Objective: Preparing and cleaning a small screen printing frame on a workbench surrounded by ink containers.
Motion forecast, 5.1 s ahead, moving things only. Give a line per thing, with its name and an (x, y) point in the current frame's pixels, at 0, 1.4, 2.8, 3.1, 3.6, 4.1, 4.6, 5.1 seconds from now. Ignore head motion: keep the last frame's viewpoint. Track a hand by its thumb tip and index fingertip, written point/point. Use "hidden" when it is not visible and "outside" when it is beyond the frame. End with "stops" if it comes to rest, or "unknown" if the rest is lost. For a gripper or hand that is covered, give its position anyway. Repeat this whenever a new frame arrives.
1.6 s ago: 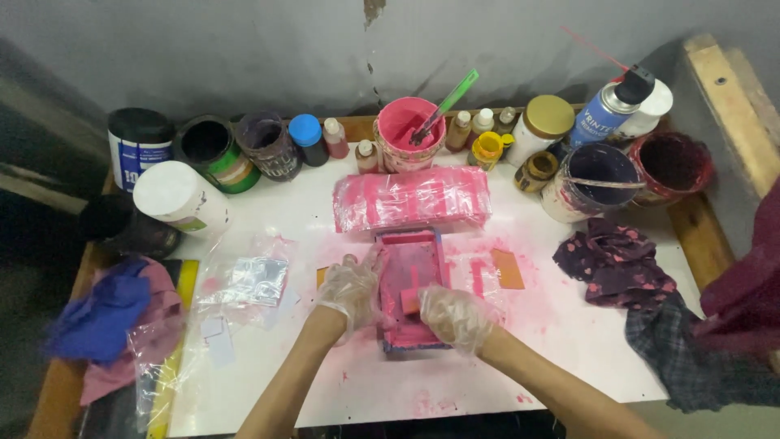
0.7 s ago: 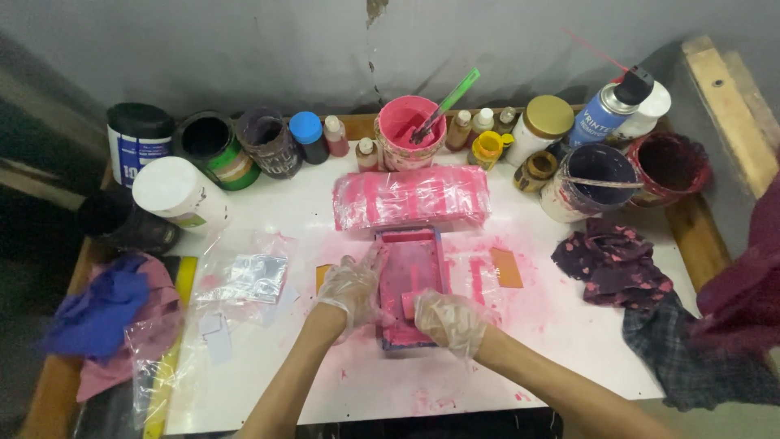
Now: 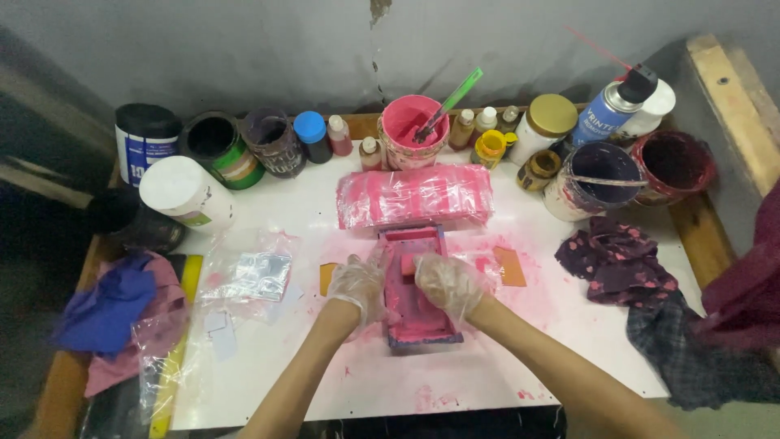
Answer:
small pink-inked screen printing frame: (418, 288) (418, 288) (418, 288) (418, 288) (418, 288) (418, 288) (414, 288) (353, 296)
small orange squeegee: (413, 265) (422, 272) (416, 291) (419, 291) (415, 236) (415, 236) (411, 237) (338, 237)
clear plastic sheet with pink stripes: (467, 270) (467, 270) (467, 270) hidden hidden hidden hidden (441, 273)
left hand: (394, 326)/(389, 253) (395, 330)/(386, 256) (398, 328)/(388, 253) (398, 330)/(387, 254) (400, 328)/(385, 256) (398, 280)/(374, 260) (390, 279)/(382, 272) (321, 291)/(320, 282)
right hand: (415, 271)/(414, 269) (435, 272)/(430, 268) (427, 298)/(419, 291) (434, 286)/(426, 278) (438, 228)/(441, 217) (453, 276)/(466, 267) (451, 282)/(462, 270) (486, 261)/(487, 245)

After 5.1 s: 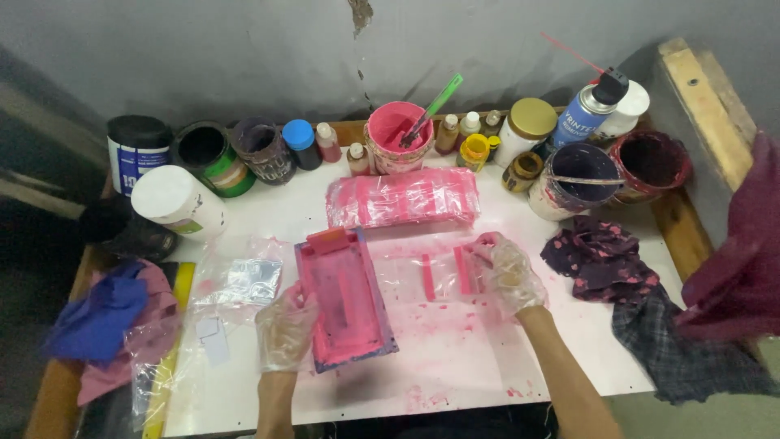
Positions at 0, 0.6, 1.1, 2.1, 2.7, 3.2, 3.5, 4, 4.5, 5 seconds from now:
small pink-inked screen printing frame: (342, 299) (329, 295) (321, 298) (357, 283) (394, 275) (405, 267) (408, 250) (419, 255) (388, 284) (386, 282)
small orange squeegee: (327, 240) (308, 234) (297, 238) (347, 223) (391, 217) (410, 230) (423, 224) (437, 219) (395, 252) (393, 252)
clear plastic sheet with pink stripes: (429, 274) (413, 273) (416, 271) (439, 276) (405, 276) stops
left hand: (311, 294)/(310, 285) (293, 292)/(292, 283) (283, 297)/(286, 287) (329, 277)/(323, 269) (365, 265)/(357, 261) (378, 257)/(365, 264) (380, 235)/(366, 247) (395, 243)/(385, 246) (362, 274)/(356, 268) (360, 272)/(351, 265)
right hand: (473, 262)/(474, 246) (407, 292)/(414, 276) (378, 304)/(371, 291) (502, 244)/(500, 238) (442, 218)/(436, 204) (411, 249)/(409, 230) (421, 224)/(434, 205) (434, 224)/(444, 207) (387, 255)/(396, 244) (386, 253)/(395, 242)

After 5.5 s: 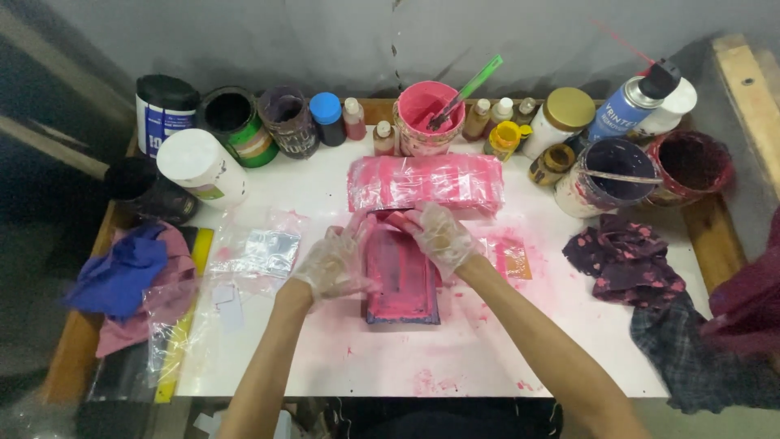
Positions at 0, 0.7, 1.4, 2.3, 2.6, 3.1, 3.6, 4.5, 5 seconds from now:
small orange squeegee: (400, 221) (403, 288) (402, 260) (401, 284) (400, 305) (392, 223) (404, 298) (408, 304) (401, 226)
left hand: (385, 293)/(370, 226) (378, 298)/(378, 231) (379, 300)/(377, 232) (379, 299)/(375, 234) (379, 305)/(375, 233) (376, 309)/(373, 230) stops
right hand: (396, 224)/(399, 218) (402, 280)/(409, 278) (394, 262)/(401, 257) (405, 284)/(407, 303) (427, 302)/(410, 296) (413, 225)/(404, 222) (423, 275)/(416, 287) (428, 281)/(416, 286) (407, 213)/(393, 213)

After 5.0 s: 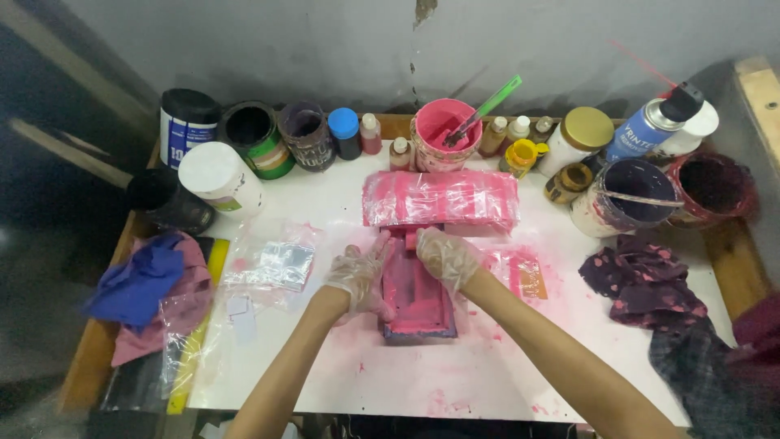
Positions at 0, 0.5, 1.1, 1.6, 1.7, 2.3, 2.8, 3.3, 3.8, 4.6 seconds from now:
small pink-inked screen printing frame: (416, 282) (416, 282) (416, 282) (416, 282) (416, 282) (416, 282) (416, 282) (416, 282) (410, 290) (392, 337)
small orange squeegee: (414, 240) (418, 299) (417, 304) (409, 237) (409, 243) (432, 286) (428, 238) (408, 235) (405, 237) (405, 271)
clear plastic sheet with pink stripes: (502, 271) (502, 271) (502, 271) (502, 271) (502, 271) (502, 271) (502, 271) (502, 271) (502, 271) (474, 293)
left hand: (387, 326)/(385, 246) (390, 327)/(389, 244) (391, 325)/(388, 243) (389, 326)/(386, 243) (390, 325)/(387, 243) (396, 331)/(389, 247) (392, 324)/(383, 257) (381, 274)/(361, 248) (386, 272)/(375, 272) (371, 307)/(368, 288)
right hand: (420, 227)/(406, 228) (441, 266)/(426, 266) (436, 291)/(420, 290) (429, 234)/(414, 235) (425, 235)/(409, 235) (423, 290)/(421, 283) (427, 249)/(424, 238) (455, 248)/(456, 239) (462, 272)/(460, 264) (478, 306)/(473, 265)

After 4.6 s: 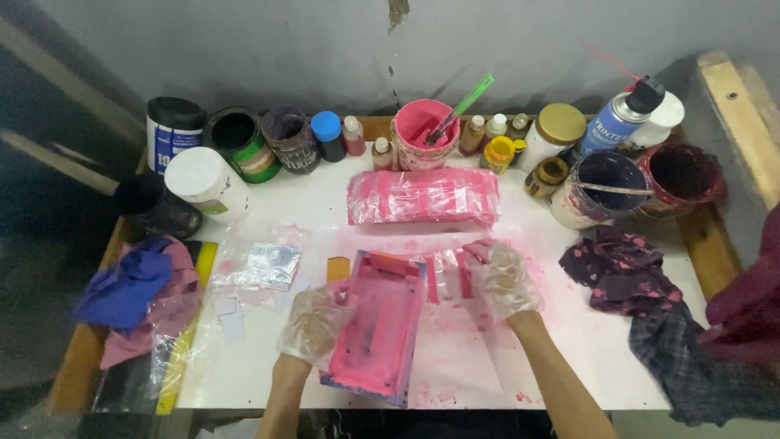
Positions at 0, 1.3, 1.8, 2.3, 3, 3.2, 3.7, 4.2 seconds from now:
small pink-inked screen printing frame: (377, 327) (439, 359) (439, 359) (439, 359) (439, 359) (437, 359) (412, 333) (434, 314)
small orange squeegee: (390, 263) (493, 346) (493, 346) (493, 346) (493, 346) (493, 347) hidden hidden
clear plastic sheet with pink stripes: (441, 272) (455, 271) (439, 262) (425, 192) stops
left hand: (357, 300)/(354, 282) (410, 288)/(417, 287) (377, 261)/(374, 257) (358, 177)/(357, 164) (342, 169)/(333, 167) (322, 163)/(321, 170) (377, 290)/(379, 276) (415, 281)/(410, 280)
right hand: (465, 298)/(460, 259) (503, 258)/(505, 239) (517, 251)/(520, 240) (484, 171)/(491, 172) (446, 284)/(444, 275) (441, 329)/(431, 321) (407, 297)/(401, 289) (421, 284)/(412, 262)

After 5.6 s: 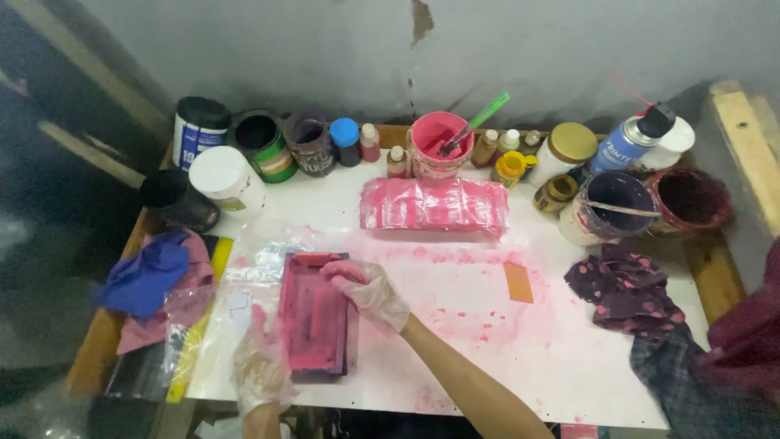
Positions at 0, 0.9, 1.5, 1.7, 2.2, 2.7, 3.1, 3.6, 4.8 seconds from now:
dark rag with pink spots: (624, 290) (639, 291) (625, 313) (581, 293) (519, 297) (486, 283) (501, 292) (528, 274) (507, 278)
left hand: (285, 317)/(262, 306) (620, 289)/(643, 263) (618, 294)/(618, 303) (583, 285)/(590, 282) (518, 269)/(535, 264) (478, 265)/(489, 257) (500, 281)/(493, 271) (447, 267)/(451, 256) (357, 277)/(363, 264)
right hand: (331, 281)/(324, 269) (722, 325)/(693, 286) (655, 293)/(645, 269) (599, 292)/(588, 284) (504, 273)/(498, 268) (483, 279)/(484, 276) (515, 264)/(521, 263) (530, 272)/(555, 260) (483, 275)/(498, 252)

